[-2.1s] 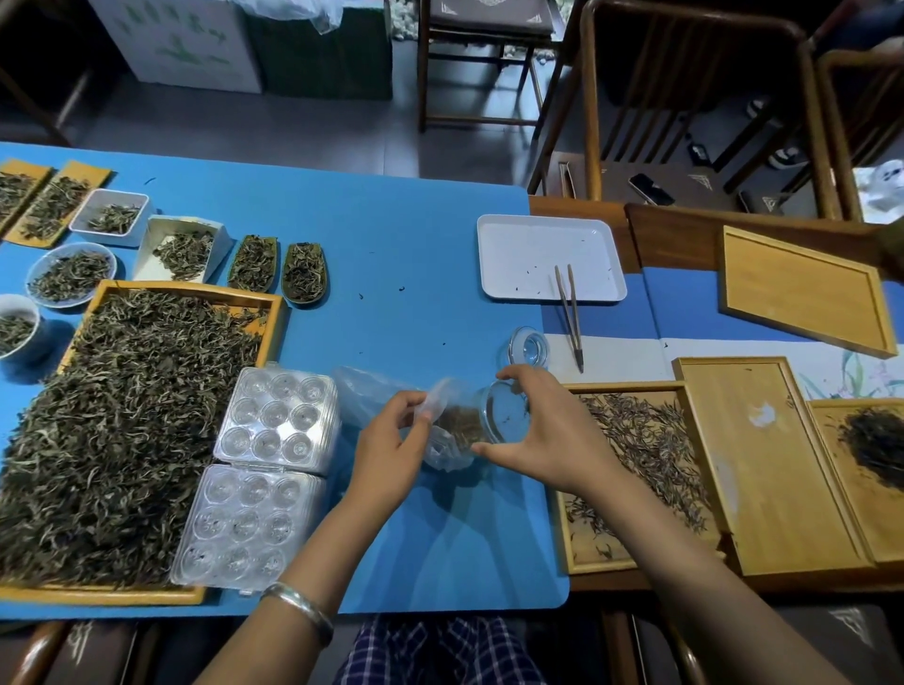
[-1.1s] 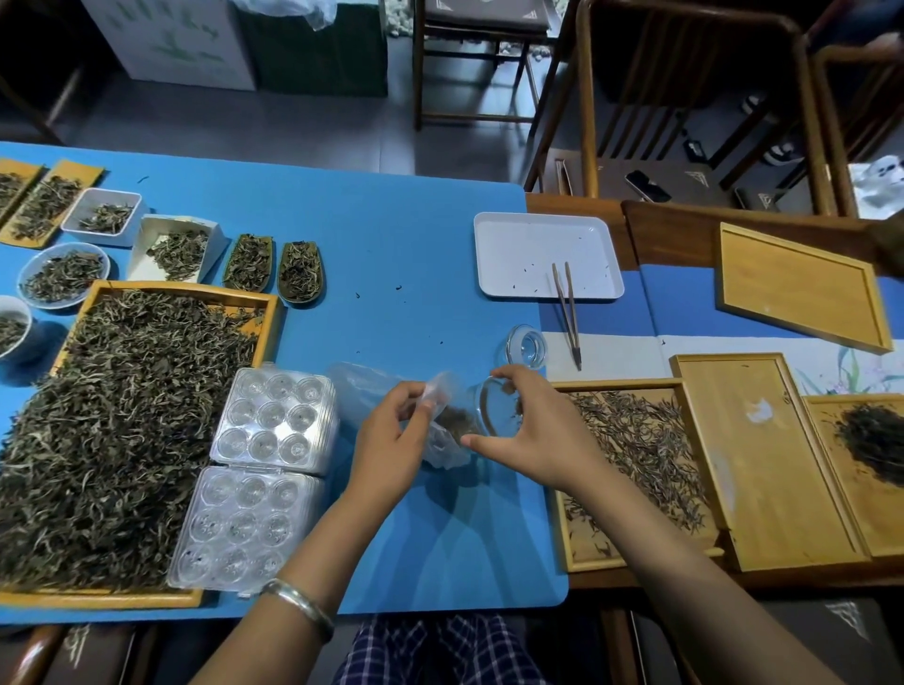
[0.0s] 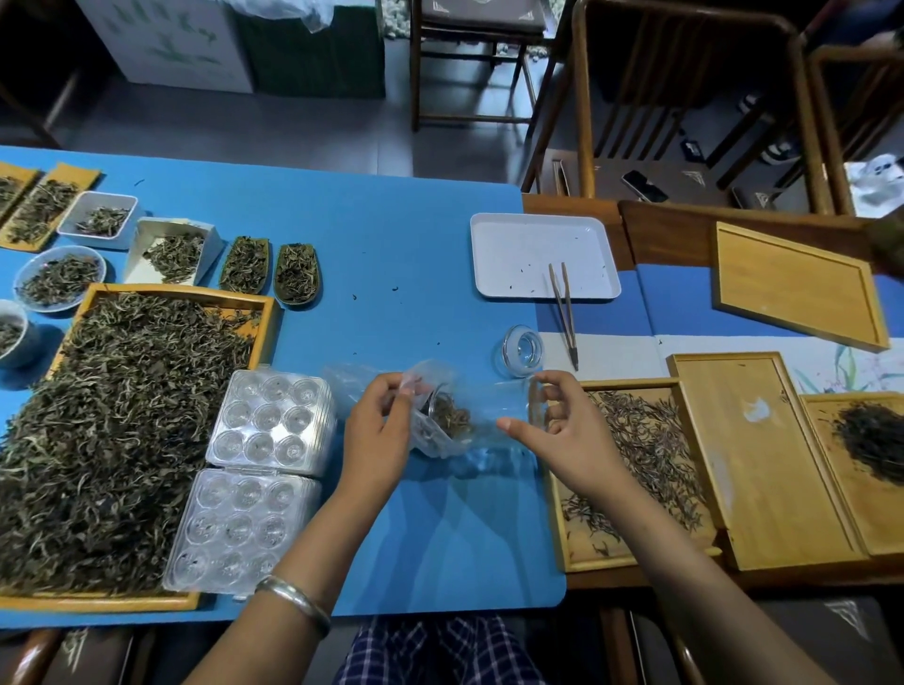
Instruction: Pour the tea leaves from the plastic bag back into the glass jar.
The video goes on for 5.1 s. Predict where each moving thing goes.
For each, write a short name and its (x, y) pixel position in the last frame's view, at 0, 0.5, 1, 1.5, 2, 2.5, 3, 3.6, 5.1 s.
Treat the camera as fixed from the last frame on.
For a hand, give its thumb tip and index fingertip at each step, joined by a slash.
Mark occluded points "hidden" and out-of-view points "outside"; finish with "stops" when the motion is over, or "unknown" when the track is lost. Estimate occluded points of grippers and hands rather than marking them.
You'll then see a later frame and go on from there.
clear glass jar: (493, 408) (496, 403) (493, 401) (495, 400) (509, 410) (475, 465) (497, 467) (513, 458) (505, 462)
translucent plastic bag: (428, 410) (427, 407) (429, 407) (429, 408) (425, 404) (425, 407) (425, 415) (426, 418) (377, 392)
left hand: (409, 379)/(422, 386) (406, 380)/(419, 382) (410, 377)/(421, 383) (408, 380)/(421, 380) (395, 375)/(411, 375) (405, 382)/(418, 384) (397, 379)/(409, 384) (387, 378)/(400, 381) (325, 390)/(342, 362)
right hand: (500, 419)/(530, 374) (489, 414)/(519, 366) (490, 420)/(524, 357) (496, 422)/(530, 354) (537, 408)/(546, 399) (491, 490)/(491, 462) (507, 500)/(486, 480) (480, 487)/(516, 439) (402, 409)/(405, 408)

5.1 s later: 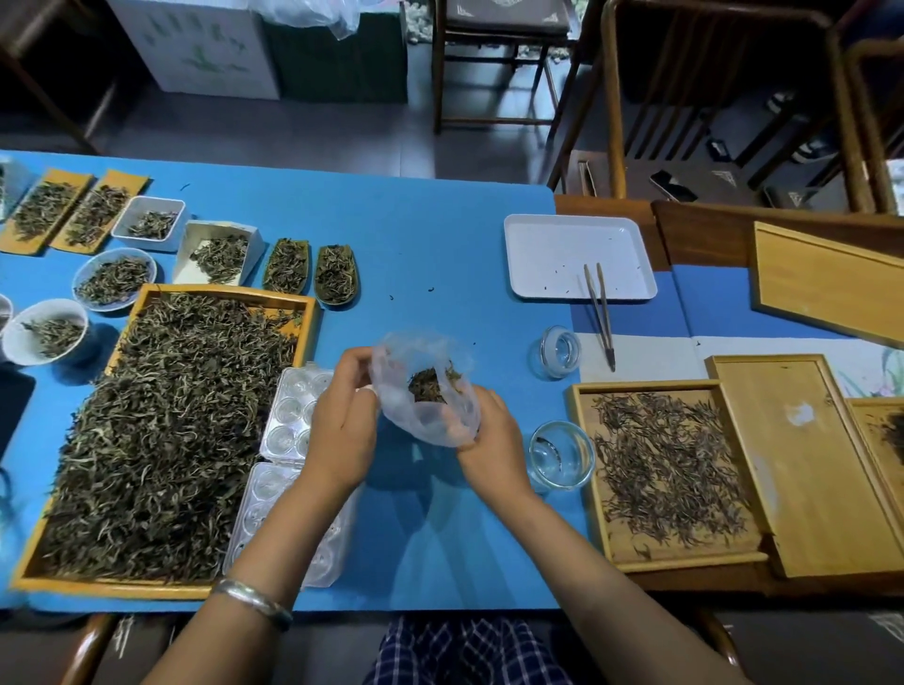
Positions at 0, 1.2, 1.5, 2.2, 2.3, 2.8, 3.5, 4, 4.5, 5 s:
translucent plastic bag: (425, 390) (435, 369) (443, 374) (492, 365) (494, 364) (494, 365) (507, 376) (511, 370) (528, 368) (532, 356)
left hand: (378, 387)/(393, 360) (466, 415)/(459, 365) (477, 423)/(457, 368) (506, 424)/(484, 369) (508, 425)/(485, 367) (490, 425)/(466, 368) (509, 422)/(480, 378) (499, 415)/(476, 383) (520, 424)/(496, 385) (529, 410)/(503, 370)
right hand: (447, 407)/(450, 406) (530, 327)/(507, 358) (503, 351)/(508, 363) (587, 307)/(587, 324) (592, 301)/(592, 315) (556, 319)/(581, 340) (571, 326)/(567, 326) (584, 323)/(605, 319) (586, 359)/(616, 375) (606, 313)/(620, 320)

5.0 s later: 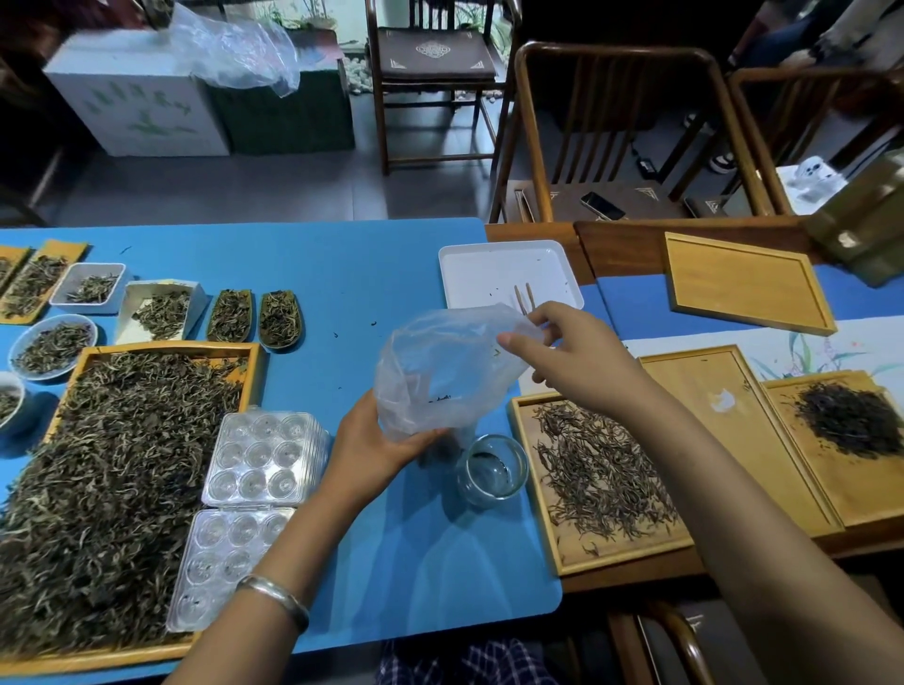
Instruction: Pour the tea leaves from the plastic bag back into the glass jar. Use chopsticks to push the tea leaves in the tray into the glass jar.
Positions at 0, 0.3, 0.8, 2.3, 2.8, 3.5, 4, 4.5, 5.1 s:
translucent plastic bag: (446, 376) (442, 369) (416, 348) (805, 393) (732, 407) (751, 401) stops
square wooden tray of tea leaves: (602, 476) (602, 476) (602, 476) (602, 476) (602, 476) (602, 476) (602, 476) (604, 472) (635, 458)
left hand: (447, 426)/(426, 392) (441, 422)/(417, 383) (430, 400)/(415, 373) (794, 445)/(778, 424) (752, 444)/(727, 428) (693, 419)/(690, 404) (586, 480)/(584, 454) (551, 491)/(533, 485) (566, 488)/(548, 464)
right hand: (499, 331)/(518, 335) (554, 335)/(556, 338) (420, 432)/(455, 364) (818, 422)/(834, 412) (753, 422)/(751, 416) (800, 423)/(817, 414) (679, 456)/(689, 453) (673, 459)/(684, 459) (708, 441)/(727, 451)

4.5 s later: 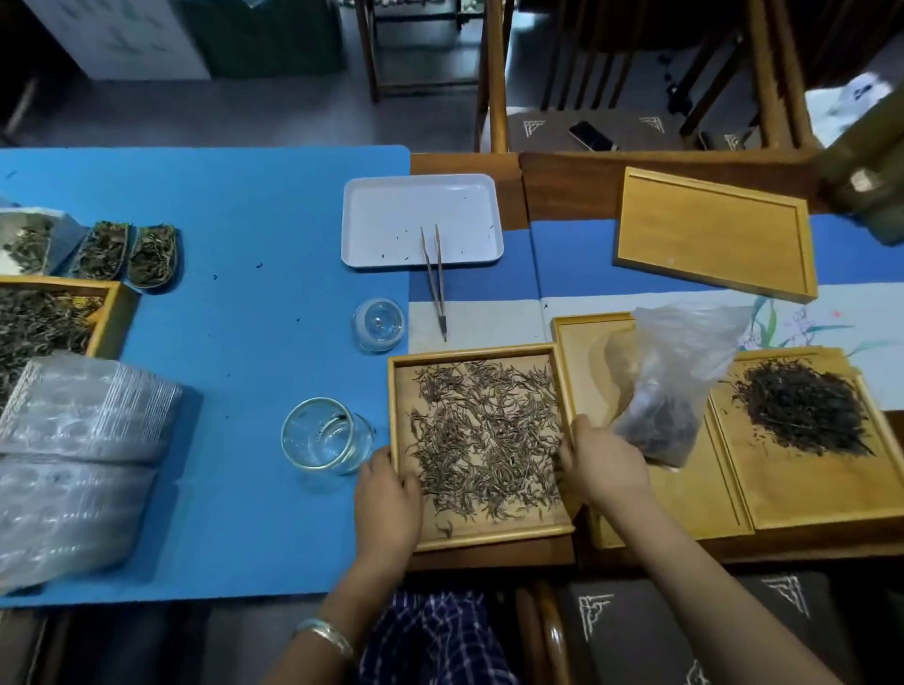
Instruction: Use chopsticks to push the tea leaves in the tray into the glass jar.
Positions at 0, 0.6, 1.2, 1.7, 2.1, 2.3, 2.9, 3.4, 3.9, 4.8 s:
square wooden tray of tea leaves: (480, 446) (494, 435) (396, 333) (220, 309) (199, 295) (197, 290) (233, 289) (239, 310) (186, 335) (163, 335)
wooden tongs (chopsticks): (436, 282) (436, 282) (436, 282) (436, 282) (436, 282) (436, 282) (436, 278) (436, 259) (386, 319) (249, 381)
left hand: (407, 463)/(396, 454) (400, 463)/(391, 434) (248, 342)/(248, 318) (91, 315)/(80, 286) (98, 310)/(119, 318) (97, 302)/(117, 312) (114, 303)/(135, 312) (122, 335)/(142, 345) (60, 355)/(76, 365) (49, 336)/(69, 350)
right hand: (564, 437)/(579, 438) (587, 423)/(606, 436) (524, 300)/(562, 318) (351, 281)/(371, 299) (298, 285)/(310, 285) (278, 280)/(305, 291) (422, 264)/(440, 265) (424, 267)/(430, 278) (376, 349)/(366, 340) (214, 411)/(244, 382)

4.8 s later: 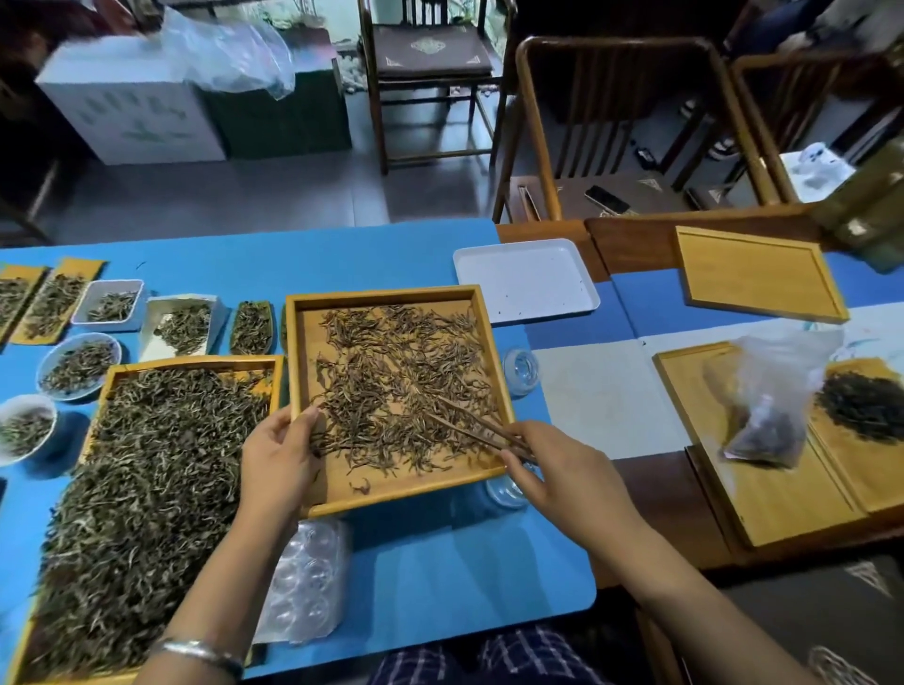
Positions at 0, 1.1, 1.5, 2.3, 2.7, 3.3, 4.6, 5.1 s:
square wooden tray of tea leaves: (398, 395) (430, 383) stops
wooden tongs (chopsticks): (477, 428) (545, 457) (557, 471) (557, 462) (564, 458) (482, 438) (575, 467) (543, 449)
left hand: (312, 405)/(326, 417) (354, 388)/(352, 386) (354, 386)/(353, 386) stops
right hand: (501, 452)/(503, 426) (564, 480)/(560, 461) (587, 505)/(581, 485) (589, 499)/(585, 472) (609, 501)/(605, 470) (507, 459)/(499, 427) (599, 508)/(596, 486) (557, 481)/(558, 467)

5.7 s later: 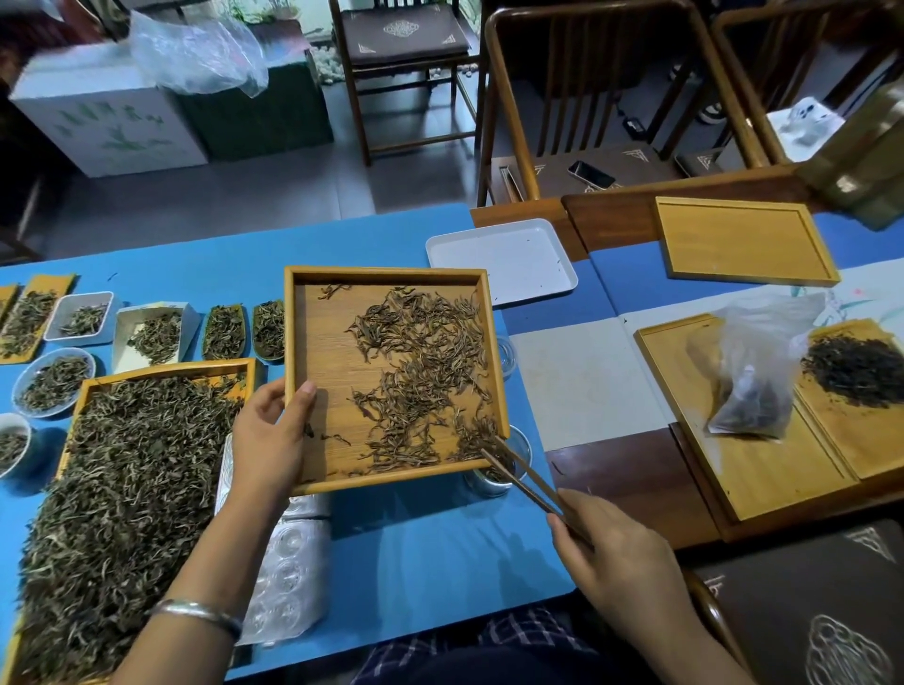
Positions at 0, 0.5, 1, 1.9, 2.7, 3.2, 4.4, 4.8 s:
wooden tongs (chopsticks): (530, 483) (384, 456) (468, 453) (529, 463) (485, 352) (497, 413) (508, 468) (532, 475)
right hand: (550, 533)/(550, 508) (424, 465)/(416, 437) (508, 480)/(500, 450) (560, 496)/(550, 465) (506, 388)/(509, 371) (517, 455)/(521, 417) (545, 520)/(538, 481) (574, 526)/(564, 488)

